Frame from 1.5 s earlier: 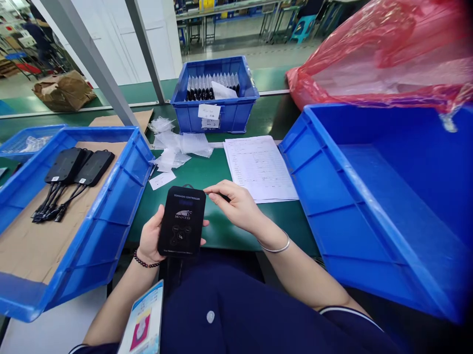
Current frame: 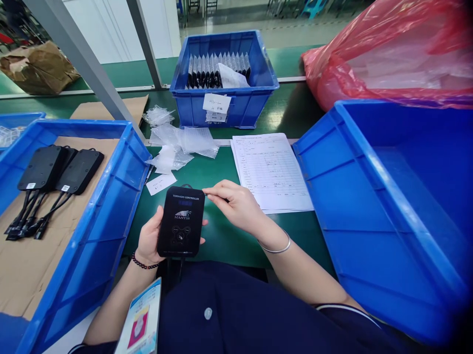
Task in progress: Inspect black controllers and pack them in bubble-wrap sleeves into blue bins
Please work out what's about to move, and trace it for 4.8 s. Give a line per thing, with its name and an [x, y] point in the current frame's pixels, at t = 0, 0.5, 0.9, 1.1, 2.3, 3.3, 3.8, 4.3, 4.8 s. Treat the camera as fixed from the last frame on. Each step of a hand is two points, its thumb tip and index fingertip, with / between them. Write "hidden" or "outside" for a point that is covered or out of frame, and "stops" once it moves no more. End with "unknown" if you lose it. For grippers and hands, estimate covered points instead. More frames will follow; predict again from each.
green utility knife: [220, 198] [220, 196] [220, 196] [220, 195] [219, 194] [220, 195] [220, 194] [217, 191] [210, 188]
left hand: [163, 204]/[194, 202] [162, 203]/[194, 201] [163, 202]/[194, 200] [162, 201]/[194, 200] [162, 200]/[193, 199] [161, 200]/[192, 198] [165, 200]/[190, 194] [167, 204]/[191, 199] [173, 209]/[188, 196]
right hand: [211, 195]/[200, 192] [212, 194]/[201, 191] [212, 193]/[201, 189] [212, 192]/[201, 189] [211, 191]/[201, 187] [210, 191]/[200, 187] [208, 191]/[210, 190] [205, 189]/[206, 189] [204, 187]/[207, 192]

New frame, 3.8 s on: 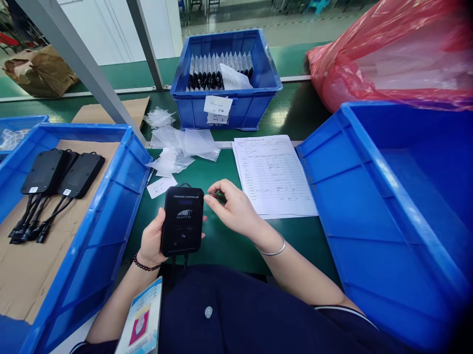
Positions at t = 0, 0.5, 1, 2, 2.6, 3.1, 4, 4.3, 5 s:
black controller with cables: [183, 220] [185, 221] [185, 222] [178, 208] [165, 194] [146, 194] [199, 176] [220, 172] [242, 166]
green utility knife: [220, 199] [217, 196] [211, 192] [199, 207] [237, 241] [262, 198] [211, 201] stops
clear protective film: hidden hidden hidden [179, 192] [176, 237] [225, 242] [216, 234] stops
bubble-wrap sleeve: [171, 160] [171, 160] [171, 160] [171, 160] [171, 160] [171, 160] [171, 160] [174, 153] [164, 153]
left hand: [164, 206]/[190, 200] [166, 210]/[191, 204] [172, 215]/[187, 201] [163, 200]/[183, 195] [136, 186]/[173, 176] [114, 188]/[153, 171] [181, 162]/[192, 161] [201, 155]/[198, 154] [171, 178]/[168, 182]
right hand: [208, 197]/[210, 195] [205, 194]/[205, 195] [203, 193]/[207, 197] [193, 200]/[194, 207] [219, 232]/[218, 237] [240, 190]/[237, 196] [197, 210]/[196, 219] [214, 203]/[210, 210] [215, 194]/[214, 189]

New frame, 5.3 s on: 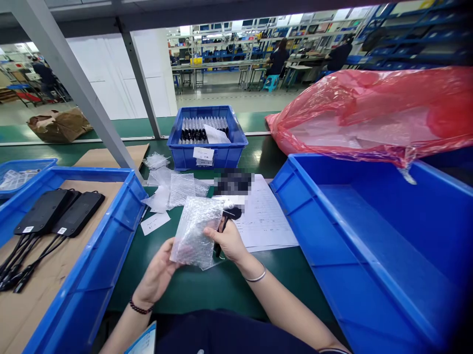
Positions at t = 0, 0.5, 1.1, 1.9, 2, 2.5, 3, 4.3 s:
black controller with cables: [232, 195] [215, 203] [211, 221] [217, 208] [215, 213] [204, 229] [198, 237] [187, 241]
bubble-wrap sleeve: [197, 232] [134, 212] [121, 214] [133, 217] [133, 216] [142, 212] [154, 204] [171, 224]
left hand: [172, 254]/[184, 239] [150, 231]/[146, 225] [140, 229]/[137, 225] [142, 227]/[139, 225] [144, 225]/[140, 222] [152, 220]/[151, 217] [157, 215]/[160, 210] [149, 221]/[170, 207]
right hand: [203, 229]/[202, 216] [211, 229]/[209, 238] [244, 216]/[234, 208] [217, 233]/[205, 240] [215, 237]/[204, 247] [210, 263]/[203, 274] [208, 272]/[202, 283] [203, 279]/[200, 286]

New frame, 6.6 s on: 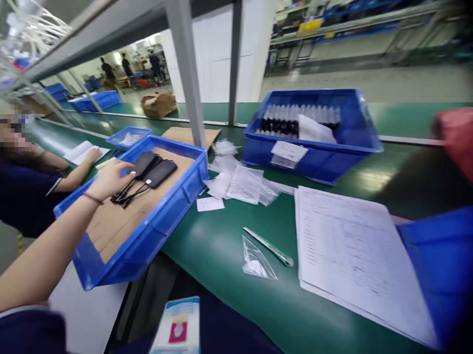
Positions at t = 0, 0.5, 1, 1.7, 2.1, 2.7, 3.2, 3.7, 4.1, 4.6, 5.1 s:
black controller with cables: [160, 173] [162, 173] [125, 177] [247, 248] [239, 234] [226, 219] [218, 210] [221, 212] stops
left hand: [139, 173]/[134, 172] [168, 181]/[157, 167] [128, 189]/[128, 159] [255, 273]/[243, 224] [246, 262]/[228, 214] unknown

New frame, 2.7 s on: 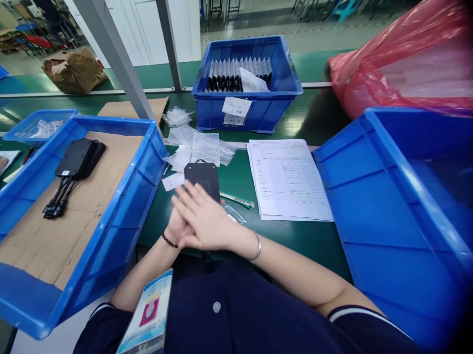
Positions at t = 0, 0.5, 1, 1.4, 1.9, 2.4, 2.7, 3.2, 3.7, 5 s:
black controller with cables: [195, 187] [185, 182] [189, 183] [190, 183] [190, 182] [190, 184] [189, 184] [201, 192] [181, 194] [194, 216]
green utility knife: [237, 200] [237, 200] [237, 200] [237, 200] [237, 200] [237, 200] [237, 200] [237, 200] [228, 198] [229, 197]
right hand: [177, 243]/[173, 199] [202, 224]/[206, 213] [197, 227]/[209, 194] [198, 228]/[210, 194] [198, 229]/[210, 194] [196, 231]/[210, 195] [195, 232]/[210, 195] [197, 227]/[198, 226] [217, 213]/[213, 213] [221, 192]/[215, 193]

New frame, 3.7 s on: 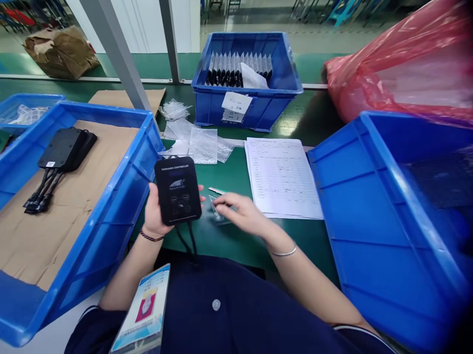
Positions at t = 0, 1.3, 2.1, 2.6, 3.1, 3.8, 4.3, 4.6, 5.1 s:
black controller with cables: [178, 190] [192, 212] stops
left hand: [155, 181]/[193, 178] [173, 197]/[204, 200] stops
right hand: [214, 209]/[211, 210] [220, 188]/[214, 189] stops

